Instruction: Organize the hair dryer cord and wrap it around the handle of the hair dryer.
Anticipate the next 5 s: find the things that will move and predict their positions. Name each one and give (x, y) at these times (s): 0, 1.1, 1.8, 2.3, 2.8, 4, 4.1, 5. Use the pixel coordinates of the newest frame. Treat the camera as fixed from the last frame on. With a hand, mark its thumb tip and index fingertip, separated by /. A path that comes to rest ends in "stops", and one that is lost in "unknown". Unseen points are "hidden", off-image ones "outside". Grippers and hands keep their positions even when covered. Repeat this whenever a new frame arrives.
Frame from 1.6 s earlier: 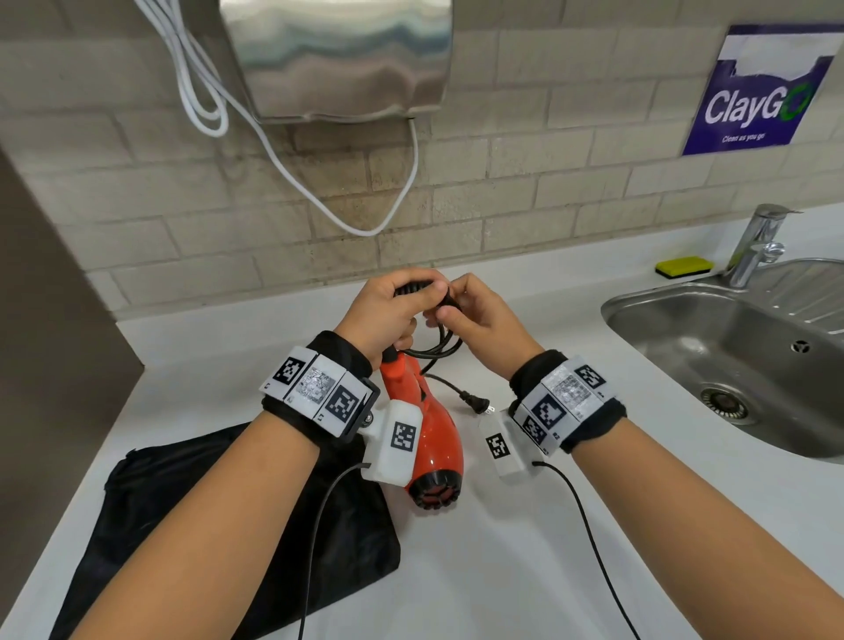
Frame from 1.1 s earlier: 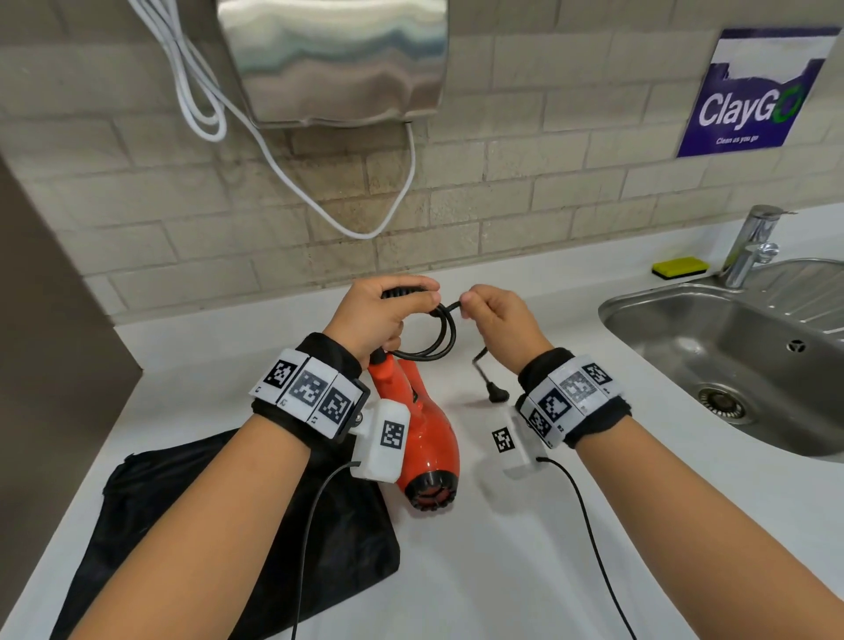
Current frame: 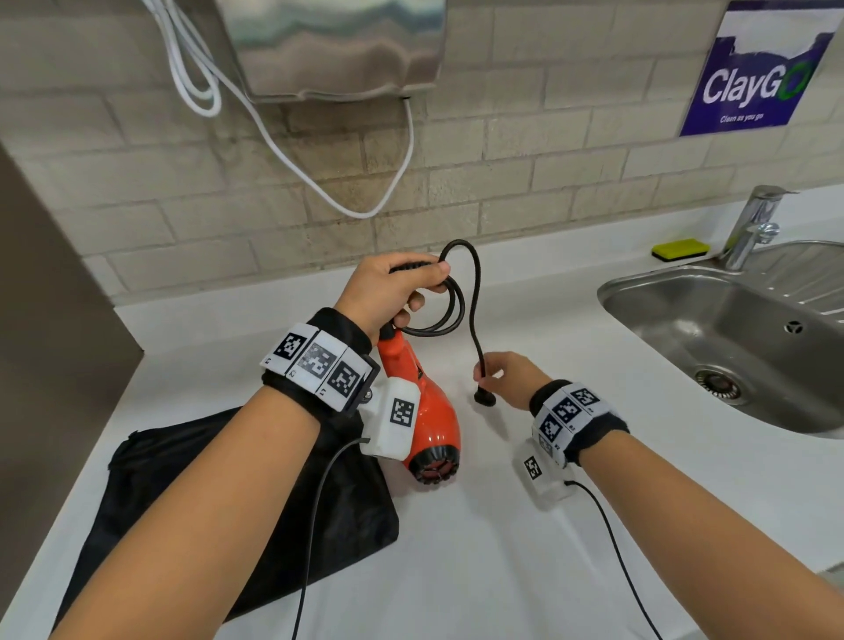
left hand: (447, 266)/(447, 267) (450, 272)/(457, 250) (429, 251)/(439, 255) (433, 260)/(446, 257) (433, 281)/(432, 266) (429, 264)/(437, 255) (434, 272)/(439, 257) (445, 274)/(450, 264)
right hand: (483, 377)/(476, 379) (439, 295)/(439, 286) (478, 273)/(455, 265) (431, 275)/(434, 268) (457, 282)/(454, 309) (506, 317)/(496, 325) (511, 286)/(501, 289) (443, 293)/(456, 281)

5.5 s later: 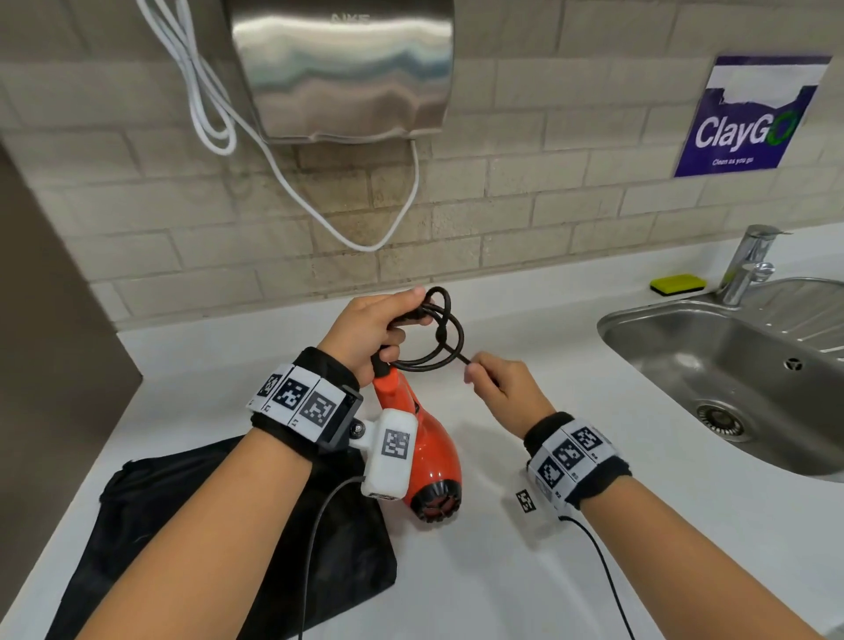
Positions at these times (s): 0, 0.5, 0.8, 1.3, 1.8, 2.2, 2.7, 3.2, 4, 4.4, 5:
left hand: (421, 288)/(430, 308) (433, 297)/(444, 287) (443, 298)/(456, 299) (438, 314)/(452, 299) (440, 313)/(444, 300) (456, 317)/(458, 305) (443, 299)/(448, 299) (435, 290)/(435, 288) (461, 309)/(467, 299) (443, 302)/(450, 303) (453, 298)/(461, 295)
right hand: (465, 363)/(466, 382) (467, 300)/(458, 307) (438, 318)/(445, 310) (441, 320)/(458, 329) (465, 314)/(458, 341) (483, 288)/(469, 307) (487, 313)/(480, 322) (503, 306)/(506, 303) (448, 324)/(459, 307) (469, 356)/(463, 379) (458, 308)/(464, 318)

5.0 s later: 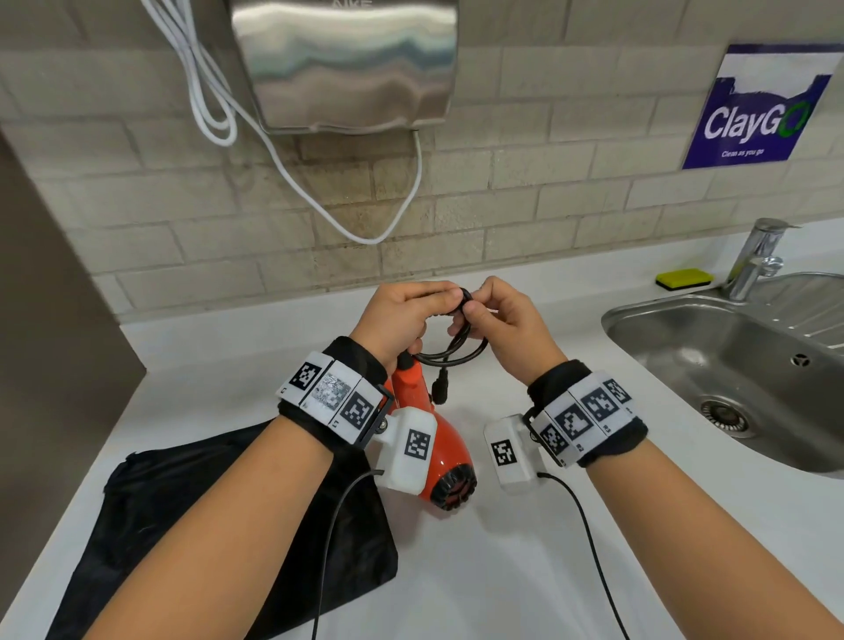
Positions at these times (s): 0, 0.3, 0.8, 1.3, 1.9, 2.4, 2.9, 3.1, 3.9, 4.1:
orange hair dryer with black cord: (438, 435) (436, 438) (427, 437) stops
left hand: (456, 292)/(464, 288) (462, 299)/(467, 296) (452, 308)/(452, 303) (474, 320)/(480, 312) (471, 304)/(473, 300) (453, 288)/(458, 281) (435, 276)/(440, 273) (441, 276)/(445, 274) (441, 283)/(446, 282) (443, 286)/(452, 289)
right hand: (460, 302)/(467, 311) (449, 326)/(470, 320) (482, 303)/(479, 332) (480, 262)/(470, 288) (493, 257)/(482, 279) (470, 281)/(460, 296) (480, 335)/(471, 336) (482, 314)/(483, 313) (448, 308)/(443, 303) (448, 310)/(460, 304)

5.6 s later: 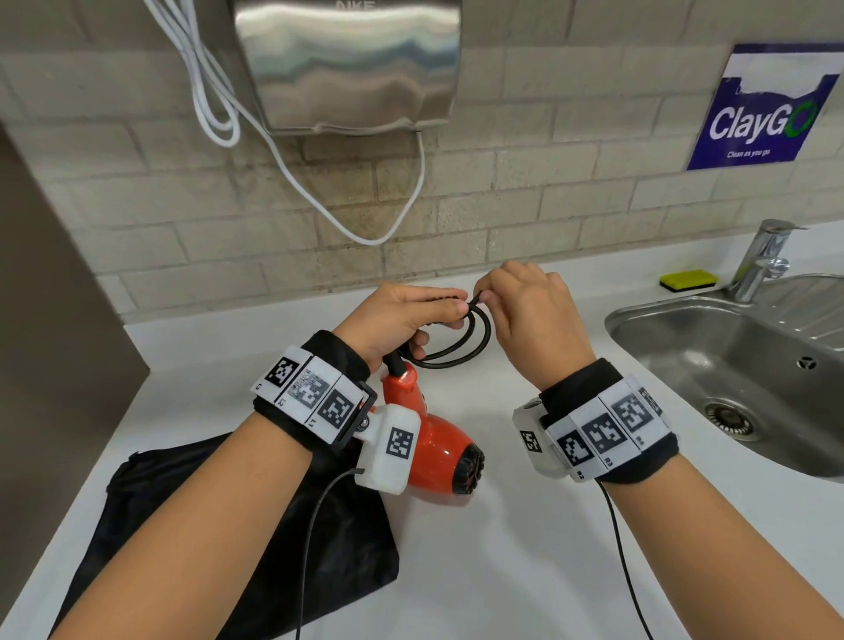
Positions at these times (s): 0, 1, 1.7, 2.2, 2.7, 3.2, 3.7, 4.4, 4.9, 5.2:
left hand: (466, 305)/(472, 294) (459, 300)/(465, 294) (468, 288)/(478, 291) (463, 285)/(473, 290) (465, 287)/(471, 297) (469, 310)/(469, 294) (477, 323)/(479, 297) (453, 301)/(462, 303) (462, 303)/(465, 310) (461, 298)/(458, 305)
right hand: (485, 287)/(479, 297) (485, 288)/(475, 293) (464, 322)/(471, 306) (454, 314)/(472, 291) (446, 322)/(444, 304) (451, 328)/(454, 316) (464, 342)/(466, 329) (466, 336)/(463, 327) (466, 324)/(452, 299) (469, 328)/(456, 312)

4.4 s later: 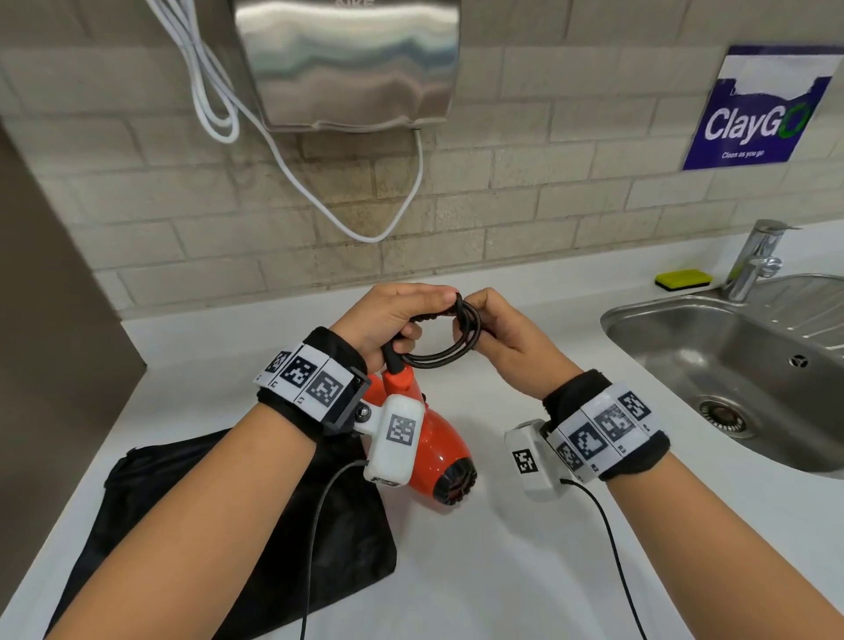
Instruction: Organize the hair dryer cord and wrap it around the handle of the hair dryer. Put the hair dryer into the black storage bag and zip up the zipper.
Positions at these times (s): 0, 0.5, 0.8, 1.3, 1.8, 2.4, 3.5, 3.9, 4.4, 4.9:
orange hair dryer with black cord: (425, 433) (423, 431) (421, 428) (422, 426) (429, 429) (418, 390) (417, 371) stops
black storage bag: (240, 525) (240, 525) (240, 525) (240, 525) (240, 525) (240, 525) (240, 525) (240, 525) (247, 517) (269, 529)
left hand: (451, 297)/(459, 299) (460, 299)/(463, 306) (459, 294)/(456, 301) (425, 287)/(438, 299) (445, 393)/(429, 343) (443, 391)/(459, 338) (455, 412)/(469, 406) (449, 424)/(473, 398) (345, 433)/(341, 411) (304, 458)/(313, 446)
right hand: (464, 332)/(461, 322) (464, 320)/(450, 295) (467, 324)/(453, 308) (490, 321)/(479, 310) (500, 327)/(493, 315) (541, 375)/(537, 358) (574, 468)/(568, 457) (576, 465)/(569, 457) (421, 440)/(413, 439) (362, 488)/(355, 435)

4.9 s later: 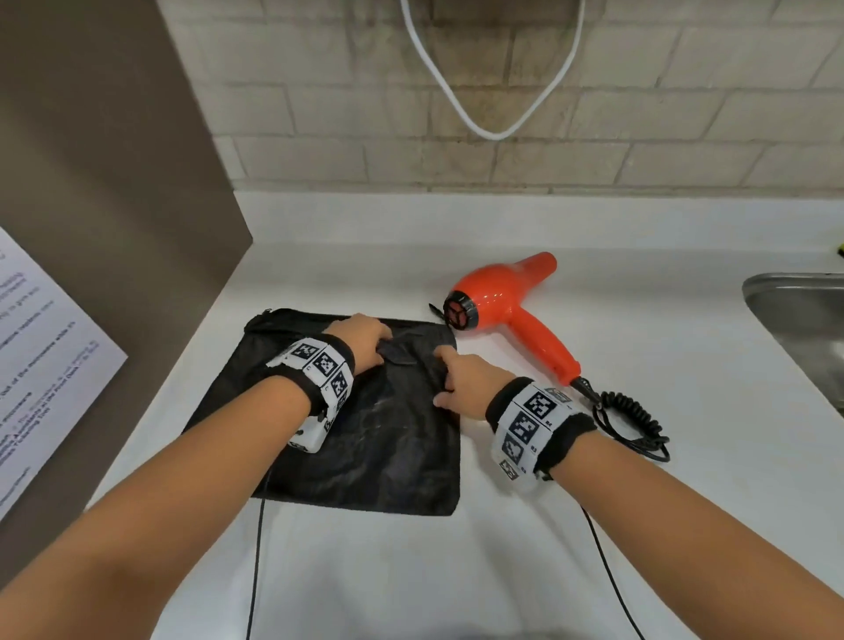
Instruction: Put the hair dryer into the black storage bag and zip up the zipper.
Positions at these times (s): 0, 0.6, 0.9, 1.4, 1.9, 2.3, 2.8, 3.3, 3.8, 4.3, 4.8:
black storage bag: (346, 412) (449, 450) (455, 440) (473, 415) (452, 356) (459, 381) (449, 403) (440, 399) (445, 406) (440, 390) (444, 391)
left hand: (382, 357)/(391, 348) (469, 343)/(477, 344) (411, 408)/(420, 409) (388, 352)/(409, 335) (391, 353)/(399, 289) (394, 359)/(406, 355) (363, 434)/(386, 354) (399, 401)/(380, 366) (387, 443)/(374, 372) (380, 369)/(369, 356) (384, 376)/(371, 348)
right hand: (433, 399)/(433, 347) (524, 349)/(491, 349) (532, 353)/(515, 366) (563, 387)/(551, 402) (540, 390)/(493, 389) (511, 369)/(532, 382) (527, 406)/(509, 363) (504, 417)/(492, 407) (502, 434)/(490, 381) (589, 430)/(588, 402) (601, 409)/(592, 390)

